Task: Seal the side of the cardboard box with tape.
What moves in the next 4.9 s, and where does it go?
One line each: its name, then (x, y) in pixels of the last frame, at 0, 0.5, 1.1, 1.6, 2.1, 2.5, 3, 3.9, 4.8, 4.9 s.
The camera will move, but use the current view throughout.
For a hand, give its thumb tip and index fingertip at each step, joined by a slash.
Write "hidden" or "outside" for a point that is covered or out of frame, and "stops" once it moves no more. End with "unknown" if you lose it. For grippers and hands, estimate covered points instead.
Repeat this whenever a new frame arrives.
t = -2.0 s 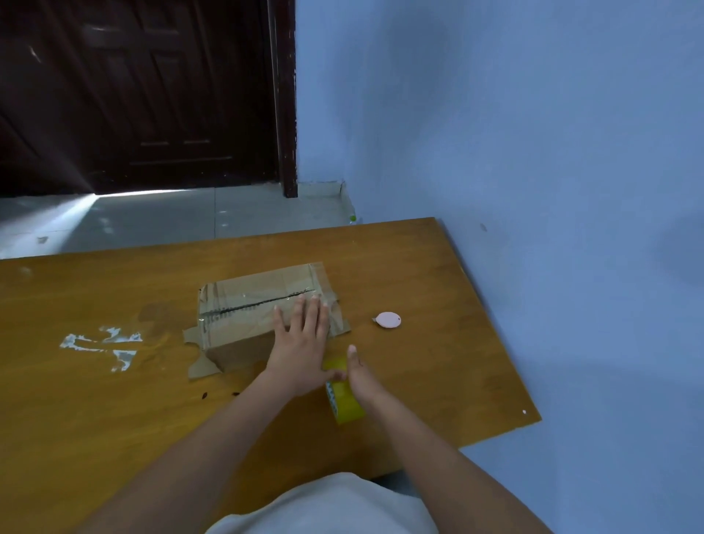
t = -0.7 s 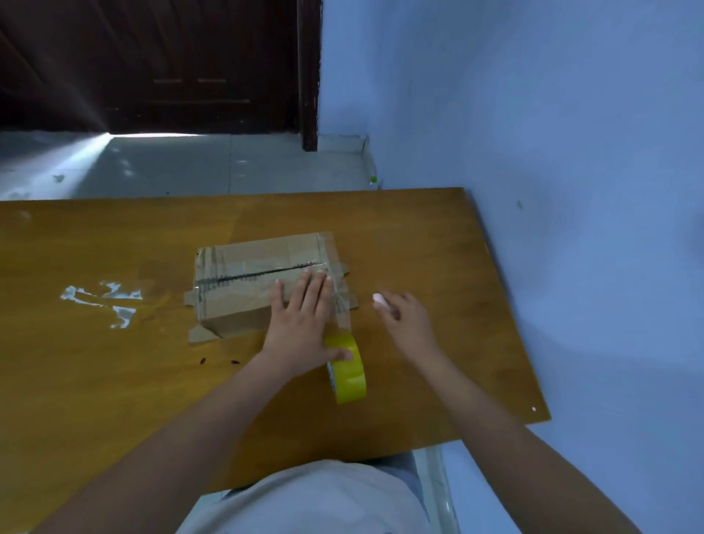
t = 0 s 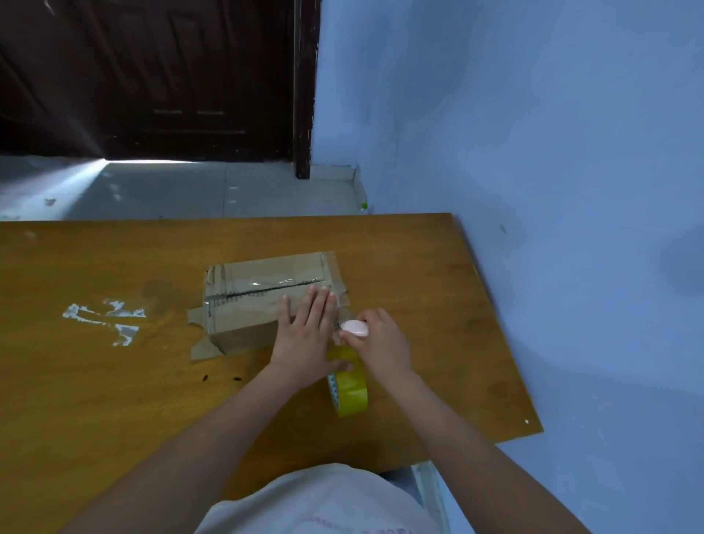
yellow tape roll: (349, 384) (347, 386) (347, 383) (350, 381) (349, 384) (347, 385) (348, 388) (357, 358) (408, 324) (405, 327)
small pink oval cutter: (354, 328) (353, 328) (388, 321) (397, 355) (406, 360) stops
left hand: (351, 369)/(323, 299) (355, 358)/(330, 287) (358, 360)/(329, 287) (359, 358)/(331, 287) (356, 360)/(329, 292) (340, 315)/(330, 299) (328, 317)/(324, 301) (343, 320)/(333, 302) (414, 310)/(389, 329) (407, 308)/(388, 328)
right hand: (340, 329)/(357, 318) (341, 326)/(358, 317) (378, 316)/(394, 318) (387, 347)/(401, 333) (341, 341)/(339, 338) (344, 343)/(342, 342) (344, 348)/(344, 351) (369, 333)/(371, 333) (404, 286)/(406, 285) (391, 293)/(396, 291)

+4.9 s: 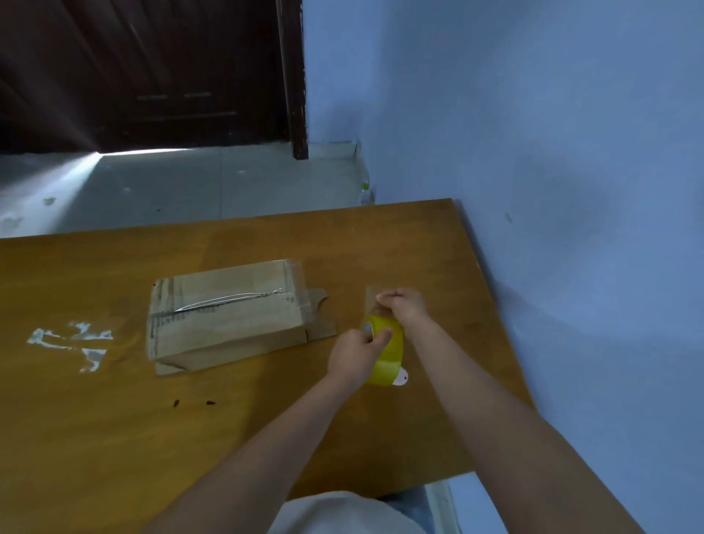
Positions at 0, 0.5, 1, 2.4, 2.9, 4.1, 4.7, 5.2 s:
yellow tape roll: (384, 350) (380, 321) (379, 313) (285, 465) stops
left hand: (390, 325)/(365, 352) (375, 307)/(372, 331) (373, 297)/(373, 323) (286, 290)/(274, 255) (284, 291)/(276, 260) stops
right hand: (377, 301)/(381, 301) (364, 310)/(367, 307) (371, 298)/(379, 288) (314, 279)/(310, 272) (296, 286)/(294, 273) (297, 291)/(301, 290) (295, 292)/(301, 284) (305, 307)/(303, 310)

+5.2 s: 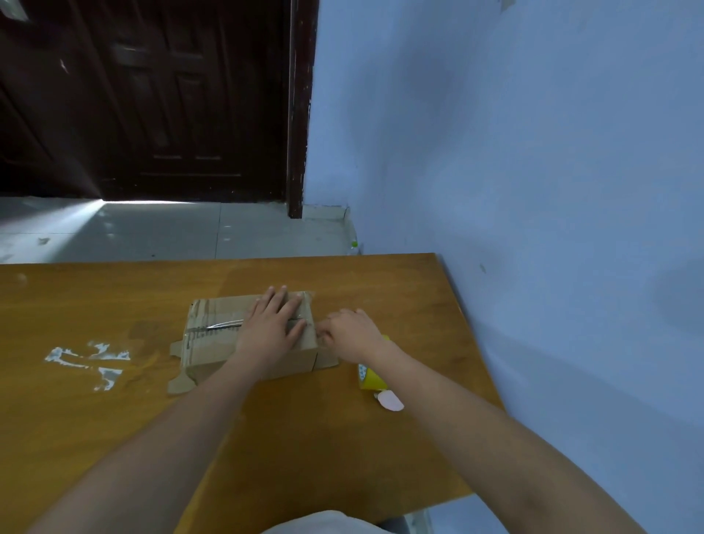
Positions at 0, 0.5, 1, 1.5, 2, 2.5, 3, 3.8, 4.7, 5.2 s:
brown cardboard box: (250, 335) (225, 344) (215, 348) (213, 348) (212, 349) stops
left hand: (304, 317)/(299, 292) (281, 347)/(285, 315) (287, 343)/(277, 313) (281, 345)/(273, 323) (281, 346)/(275, 320) (281, 346)/(275, 320) (281, 344)/(276, 322) (281, 342)/(276, 322) (281, 337)/(276, 319) (281, 331)/(273, 316)
right hand: (323, 327)/(319, 332) (294, 329)/(297, 301) (286, 332)/(287, 331) (289, 328)/(295, 337) (289, 327)/(293, 332) (288, 327)/(294, 333) (284, 336)/(295, 337) (287, 333)/(293, 338) (289, 362)/(277, 344) (301, 361)/(287, 359)

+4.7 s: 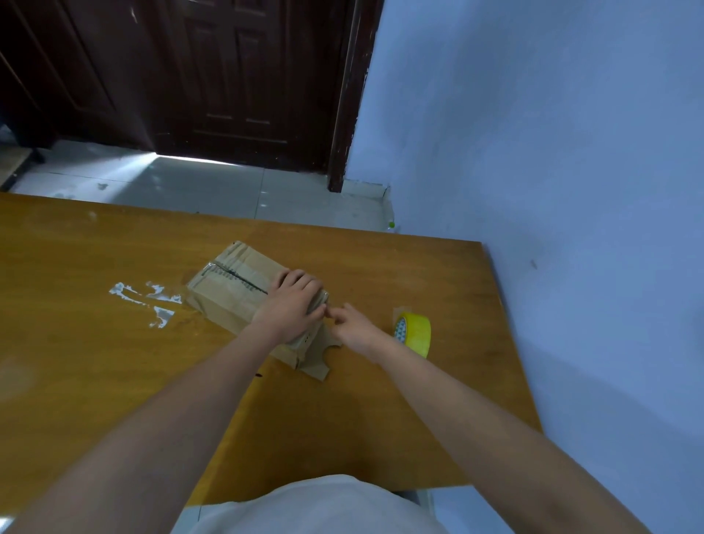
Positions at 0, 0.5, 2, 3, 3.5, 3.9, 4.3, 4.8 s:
brown cardboard box: (256, 303) (255, 304) (271, 305) stops
left hand: (326, 301)/(322, 284) (326, 296)/(319, 281) (327, 314)/(325, 293) stops
right hand: (332, 327)/(320, 308) (343, 327)/(329, 324) (332, 327)/(348, 325) (331, 330)/(339, 328) (335, 326)/(340, 325) (333, 325)/(350, 317) stops

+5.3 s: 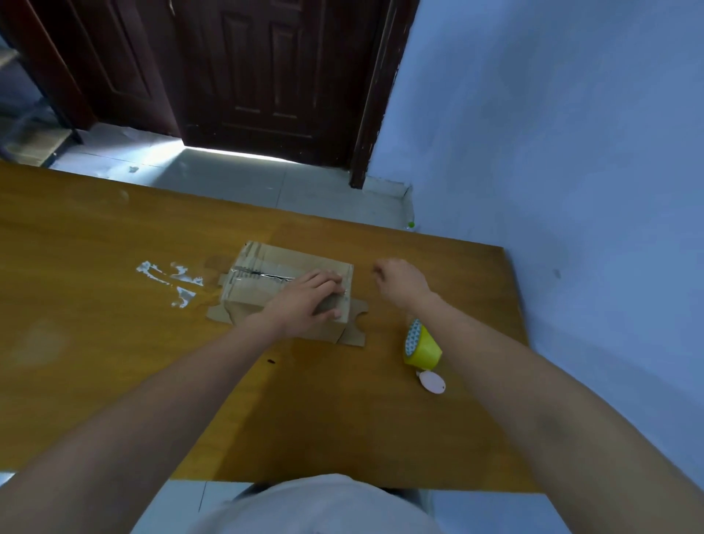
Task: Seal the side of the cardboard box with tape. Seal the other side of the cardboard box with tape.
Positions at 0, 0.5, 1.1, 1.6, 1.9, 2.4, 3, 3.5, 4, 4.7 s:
brown cardboard box: (287, 292) (276, 290) (312, 299) (309, 305) (308, 314) (307, 309) (308, 309) (312, 305) stops
yellow tape roll: (424, 346) (424, 346) (424, 346) (424, 346) (424, 346) (424, 346) (424, 346) (424, 346) (489, 314) (480, 318)
left hand: (344, 310)/(343, 287) (312, 310)/(299, 275) (314, 290)/(281, 277) (328, 316)/(302, 263) (300, 331)/(312, 269) (312, 334)/(319, 271) (356, 299)/(330, 272) (437, 300)/(418, 299) (431, 310)/(408, 309) (432, 318)/(422, 320)
right hand: (376, 271)/(375, 270) (334, 277)/(335, 276) (312, 329)/(315, 330) (357, 297)/(358, 305) (359, 290)/(369, 258) (352, 311)/(366, 277) (441, 283)/(449, 294) (440, 313)/(441, 322) (431, 313)/(436, 327) (420, 312)/(412, 327)

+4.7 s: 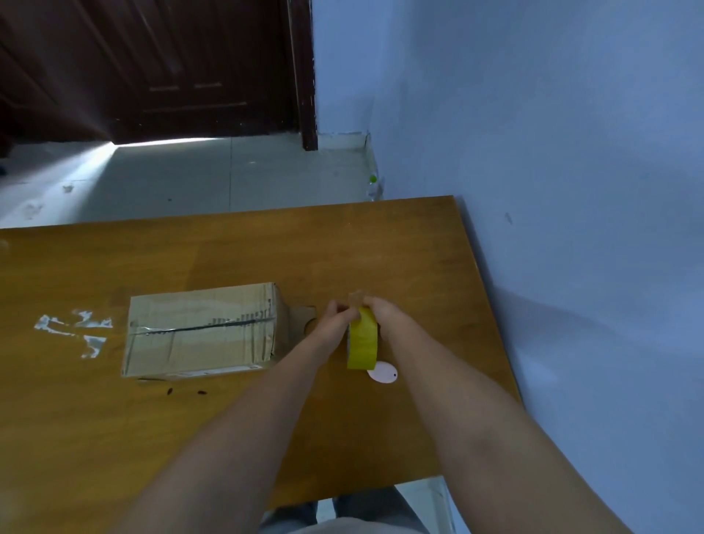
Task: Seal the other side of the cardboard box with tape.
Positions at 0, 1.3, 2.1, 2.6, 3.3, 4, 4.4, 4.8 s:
yellow tape roll: (362, 338) (359, 346) (357, 324) (336, 252) (368, 194) (307, 245) (257, 331) (232, 382)
left hand: (362, 309)/(354, 312) (363, 296)/(361, 307) (354, 256)/(350, 264) (277, 172)/(270, 183) (300, 92)/(310, 96) (276, 141)/(276, 137) (275, 233)/(265, 229) (261, 269)/(250, 267)
right hand: (357, 299)/(354, 315) (364, 304)/(370, 311) (371, 279)/(379, 267) (353, 210)/(339, 223) (353, 131)/(380, 187) (317, 216)/(337, 252) (262, 291)/(274, 329) (244, 329)/(257, 371)

